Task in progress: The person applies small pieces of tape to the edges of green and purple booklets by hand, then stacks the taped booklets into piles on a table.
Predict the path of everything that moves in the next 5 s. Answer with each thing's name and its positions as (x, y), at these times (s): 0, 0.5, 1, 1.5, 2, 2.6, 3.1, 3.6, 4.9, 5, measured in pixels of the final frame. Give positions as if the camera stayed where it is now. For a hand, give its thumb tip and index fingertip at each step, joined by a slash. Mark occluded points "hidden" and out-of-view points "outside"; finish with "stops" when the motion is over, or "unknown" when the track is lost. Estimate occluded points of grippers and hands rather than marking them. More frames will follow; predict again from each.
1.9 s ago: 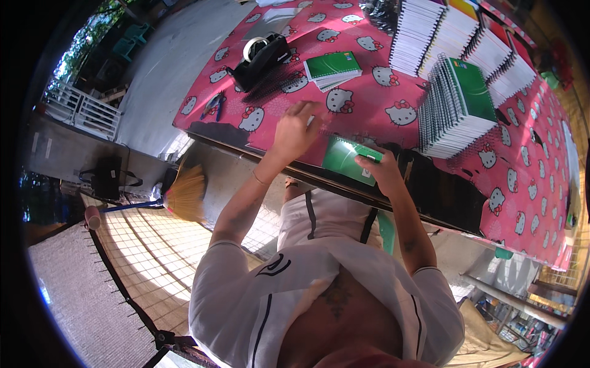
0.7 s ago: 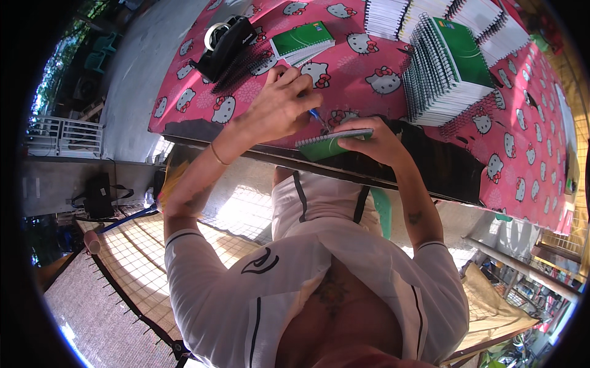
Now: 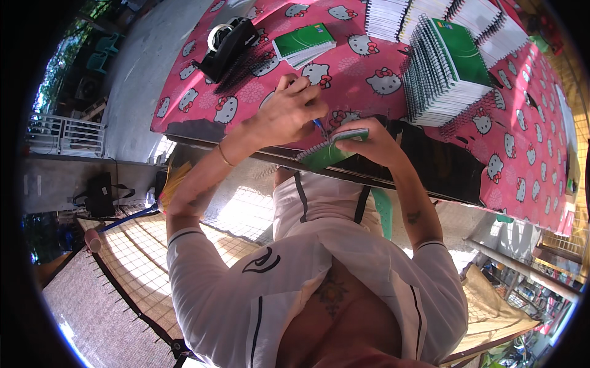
green spiral notebook: (330, 150) (334, 126) (332, 123) (327, 125) (327, 124) (349, 132) (367, 102) (455, 50) (460, 50) (460, 50)
green spiral notebook: (303, 40) (303, 40) (303, 40) (303, 40) (303, 40) (303, 40) (303, 40) (303, 40) (351, 112) (353, 113)
blue-handled pliers: (319, 126) (297, 109) (276, 94) stops
left hand: (306, 125)/(317, 114) (307, 94)/(307, 77) (344, 151)/(328, 112) (349, 166)/(336, 122) (352, 159)/(345, 122) (346, 133)/(350, 120) (348, 103)/(363, 92) (432, 56)/(448, 56) (250, 67)/(247, 57) (250, 65)/(246, 55)
right hand: (338, 147)/(334, 139) (343, 128)/(340, 118) (339, 130)/(338, 117) (339, 135)/(334, 117) (337, 134)/(335, 118) (365, 132)/(363, 128) (393, 117)/(406, 101) (469, 83)/(483, 69) (359, 118)/(366, 106) (360, 118)/(366, 108)

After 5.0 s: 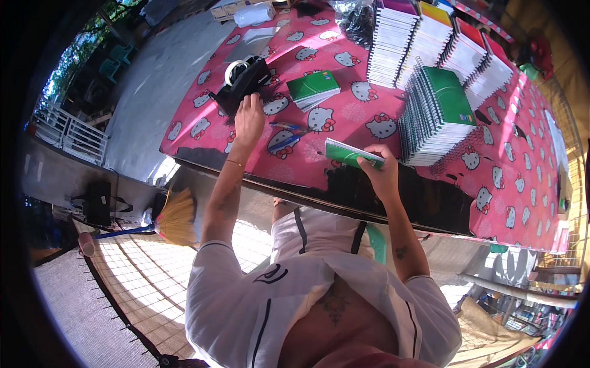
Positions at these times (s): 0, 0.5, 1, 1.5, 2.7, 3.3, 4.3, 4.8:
green spiral notebook: (352, 155) (346, 160) (347, 159) (346, 162) (347, 168) (344, 166) (342, 167) (351, 172)
left hand: (261, 103)/(258, 93) (299, 136)/(299, 128) (309, 150)/(311, 139) (323, 151)/(322, 140) (339, 160)/(323, 123) (346, 166)/(330, 126) (354, 182)/(353, 153) (350, 167)/(349, 160)
right hand: (359, 160)/(365, 150) (353, 164)/(353, 156) (354, 162)/(353, 155) (353, 166)/(352, 158) (351, 167)/(349, 159) (343, 170)/(342, 157) (340, 173)/(341, 160) (367, 175)/(366, 169)

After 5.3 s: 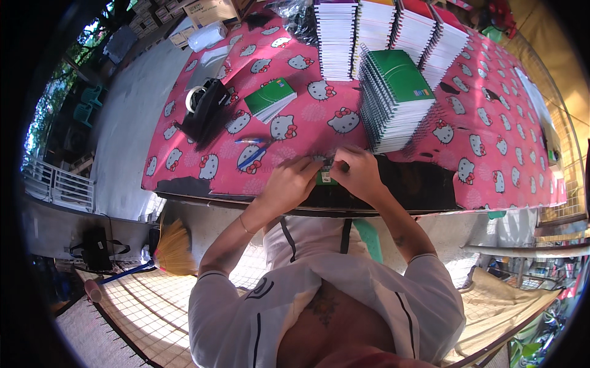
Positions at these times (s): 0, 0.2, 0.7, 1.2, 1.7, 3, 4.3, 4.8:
green spiral notebook: (324, 173) (352, 148) (403, 73) stops
green spiral notebook: (269, 97) (269, 97) (269, 97) (273, 95) (323, 161) (323, 162) (316, 162) (311, 169)
left hand: (314, 175)/(319, 164) (347, 151)/(344, 125) (393, 45)/(393, 34) (271, 114)/(273, 107) (226, 125)/(225, 122) (301, 159)/(302, 143) (316, 193)/(298, 158) (324, 205)/(312, 172)
right hand: (335, 168)/(335, 160) (353, 167)/(365, 125) (422, 71)/(428, 58) (339, 162)/(337, 145) (330, 165)/(333, 145) (332, 163)/(328, 153) (322, 163)/(318, 151) (320, 175)/(315, 163)

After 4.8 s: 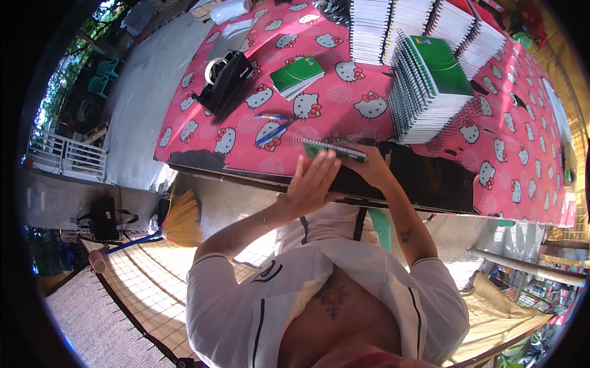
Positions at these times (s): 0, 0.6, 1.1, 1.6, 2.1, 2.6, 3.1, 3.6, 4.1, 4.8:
green spiral notebook: (334, 152) (336, 155) (351, 157) (391, 87) (443, 66) stops
green spiral notebook: (296, 75) (296, 75) (296, 75) (296, 75) (296, 75) (350, 134) (345, 147) (344, 147) (337, 148) (329, 143)
left hand: (342, 190)/(334, 155) (352, 170)/(349, 143) (351, 155)/(350, 149) (363, 95)/(377, 86) (382, 49)/(391, 39) (332, 132)/(336, 124) (243, 96)/(238, 95) (309, 142)/(309, 133) (316, 140)/(317, 127) (317, 126)/(319, 121)
right hand: (341, 159)/(338, 146) (338, 164)/(337, 151) (368, 158)/(366, 151) (427, 131)/(451, 113) (472, 112)/(490, 94) (358, 145)/(366, 119) (355, 152)/(353, 139) (354, 152)/(350, 139) (351, 155)/(346, 141) (346, 152)/(343, 135)

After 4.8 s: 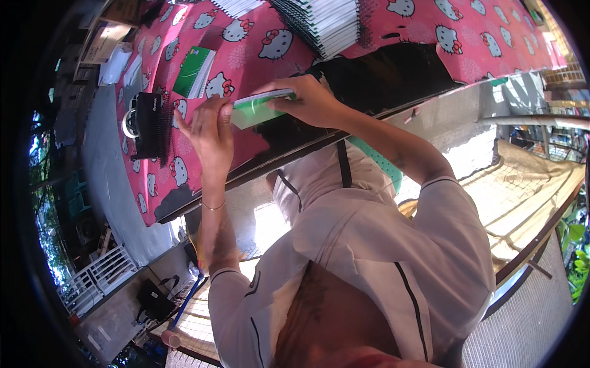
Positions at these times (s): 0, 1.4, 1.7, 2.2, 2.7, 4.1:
green spiral notebook: (258, 108) (273, 108) (278, 113) (266, 110) (266, 111) (240, 40)
left hand: (227, 106)/(227, 99) (294, 124)/(254, 97) (301, 132)/(268, 103) (300, 120)/(265, 92) (303, 120)/(268, 88) (239, 72)/(225, 58)
right hand: (272, 107)/(259, 93) (279, 113)/(265, 104) (278, 114)/(267, 103) (281, 114)/(271, 103) (282, 114)/(272, 104) (294, 83)/(285, 29)

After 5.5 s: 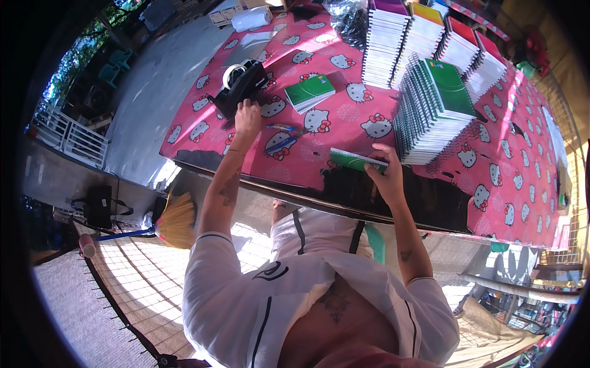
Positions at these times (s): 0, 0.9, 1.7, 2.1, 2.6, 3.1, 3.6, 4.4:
green spiral notebook: (357, 162) (357, 162) (357, 164) (355, 168) (352, 166) (354, 169) (359, 169) (434, 70)
left hand: (258, 108)/(255, 105) (323, 146)/(323, 138) (347, 179)/(339, 143) (351, 177)/(339, 137) (349, 177)/(350, 149) (361, 189)/(357, 151) (358, 172)/(361, 164) (408, 82)/(424, 76)
right hand: (367, 164)/(370, 154) (365, 166)/(362, 156) (360, 165)/(359, 153) (357, 167)/(356, 157) (353, 173)/(349, 159) (351, 175)/(349, 159) (367, 176)/(364, 164) (465, 128)/(487, 112)

